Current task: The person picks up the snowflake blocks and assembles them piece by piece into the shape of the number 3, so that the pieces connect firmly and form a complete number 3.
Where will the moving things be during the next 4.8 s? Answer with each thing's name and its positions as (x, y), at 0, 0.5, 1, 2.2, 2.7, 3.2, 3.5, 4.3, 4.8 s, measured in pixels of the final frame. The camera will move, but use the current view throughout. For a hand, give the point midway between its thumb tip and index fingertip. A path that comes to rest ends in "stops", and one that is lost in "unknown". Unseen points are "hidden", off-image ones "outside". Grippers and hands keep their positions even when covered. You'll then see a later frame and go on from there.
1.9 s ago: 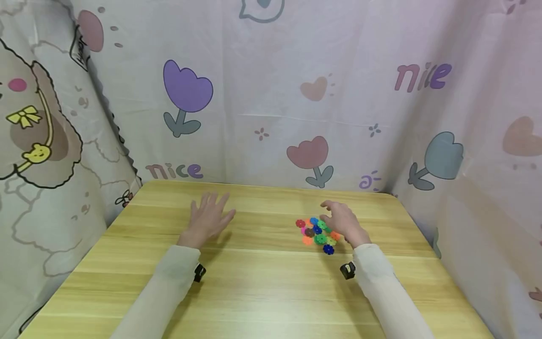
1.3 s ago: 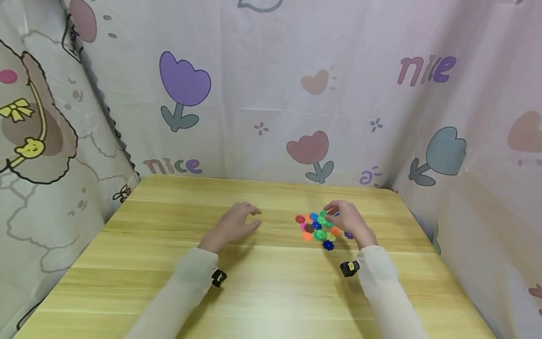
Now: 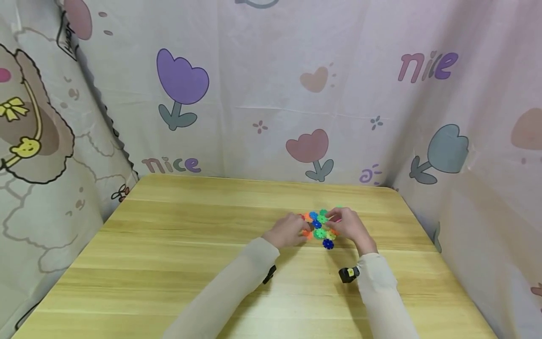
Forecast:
orange snowflake block: (307, 235) (307, 236) (304, 234) (282, 229) (276, 233) (271, 233) (269, 234) (265, 237) (264, 237)
left hand: (305, 240) (303, 241) (300, 236) (277, 228) (272, 232) (267, 234) (265, 235) (260, 237) (260, 237)
right hand: (321, 222) (321, 223) (320, 226) (316, 234) (316, 234) (316, 235) (316, 235) (317, 234) (310, 228)

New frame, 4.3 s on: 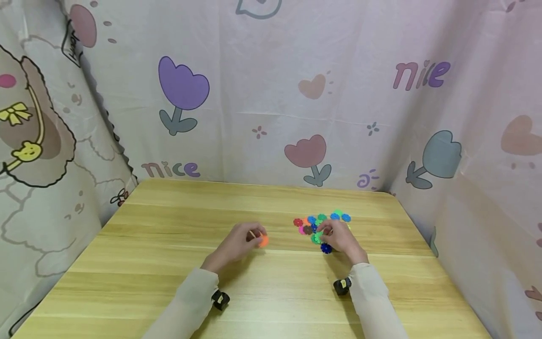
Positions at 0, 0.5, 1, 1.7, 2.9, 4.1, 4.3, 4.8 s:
orange snowflake block: (263, 241) (262, 241) (266, 235) (273, 234) (271, 234) (273, 235) (270, 234) (266, 233)
light green snowflake block: (316, 237) (313, 233) (296, 230) (284, 231) (281, 231) (280, 229) (278, 229) (274, 228)
left hand: (259, 241) (258, 241) (261, 235) (268, 233) (267, 231) (271, 232) (268, 232) (264, 233)
right hand: (315, 238) (308, 232) (292, 231) (279, 234) (276, 234) (278, 232) (288, 226) (314, 238)

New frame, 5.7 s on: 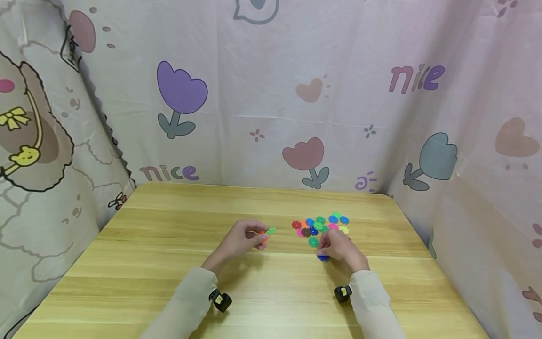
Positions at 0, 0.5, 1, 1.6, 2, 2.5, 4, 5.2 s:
orange snowflake block: (263, 236) (264, 238) (265, 240) (265, 241) (265, 242) (265, 247) (265, 252) (267, 253)
light green snowflake block: (271, 231) (272, 234) (273, 237) (275, 239) (275, 241) (275, 244) (273, 244) hidden
dark blue snowflake block: (323, 257) (306, 245) (295, 241) (286, 236) (285, 239) (284, 241) (281, 243) (275, 235)
left hand: (263, 238) (265, 240) (266, 242) (267, 244) (266, 245) (266, 249) (267, 249) (270, 239)
right hand: (314, 255) (300, 244) (289, 239) (280, 235) (277, 236) (275, 239) (273, 241) (283, 229)

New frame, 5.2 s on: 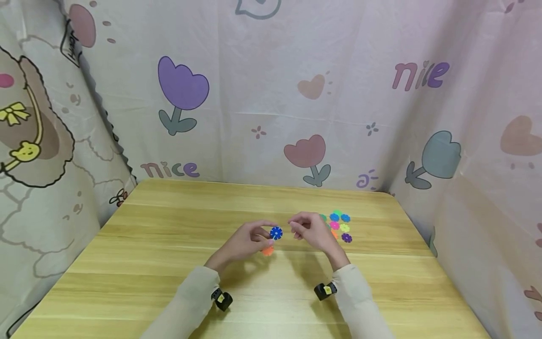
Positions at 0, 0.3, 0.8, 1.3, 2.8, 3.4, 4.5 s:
green snowflake block: hidden (314, 240) (314, 240) (312, 240) (283, 231) stops
right hand: (284, 227) (299, 225) (307, 237) (306, 243) (278, 234) stops

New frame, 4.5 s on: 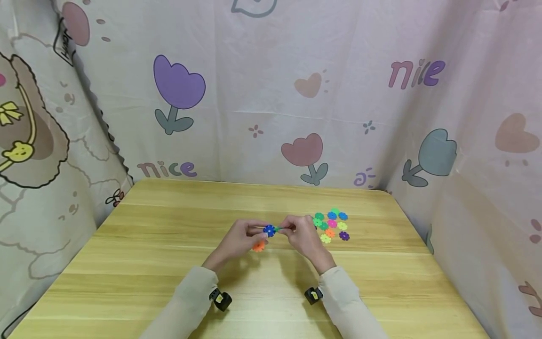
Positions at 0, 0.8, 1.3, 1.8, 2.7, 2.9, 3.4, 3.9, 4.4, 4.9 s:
light green snowflake block: hidden (266, 242) (265, 243) (257, 241) (257, 239) (255, 240) (258, 240) (261, 240) (261, 242) (263, 244)
dark blue snowflake block: (269, 231) (271, 233) (268, 235) (261, 234) (261, 230) (258, 232) (261, 231) (264, 231) (265, 234) (267, 236)
green snowflake block: (279, 229) (277, 230) (275, 229) (268, 227) (267, 225) (266, 225) (268, 225) (272, 226) (274, 229) (275, 231)
brown snowflake block: (304, 228) (304, 228) (304, 228) (304, 228) (304, 226) (304, 226) (300, 223) (283, 222) stops
right hand: (274, 232) (273, 232) (274, 229) (302, 218) (297, 227) (297, 230) (292, 228) (277, 220) (273, 222) (273, 223)

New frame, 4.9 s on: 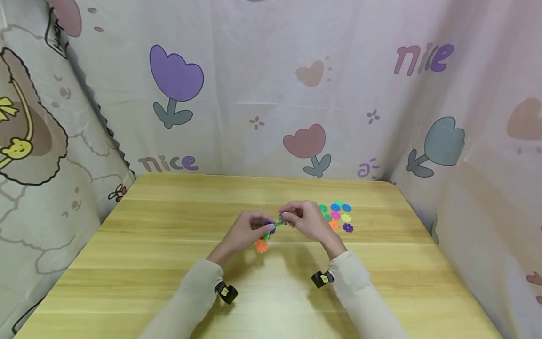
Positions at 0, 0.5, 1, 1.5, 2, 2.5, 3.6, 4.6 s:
brown snowflake block: (284, 218) (286, 217) (283, 220) (285, 219) (283, 217) (281, 210) (273, 215) (269, 218)
left hand: (269, 228) (268, 226) (267, 229) (269, 227) (267, 224) (268, 220) (266, 216) (264, 222)
right hand: (276, 216) (278, 215) (277, 218) (277, 217) (275, 216) (277, 209) (284, 212) (298, 217)

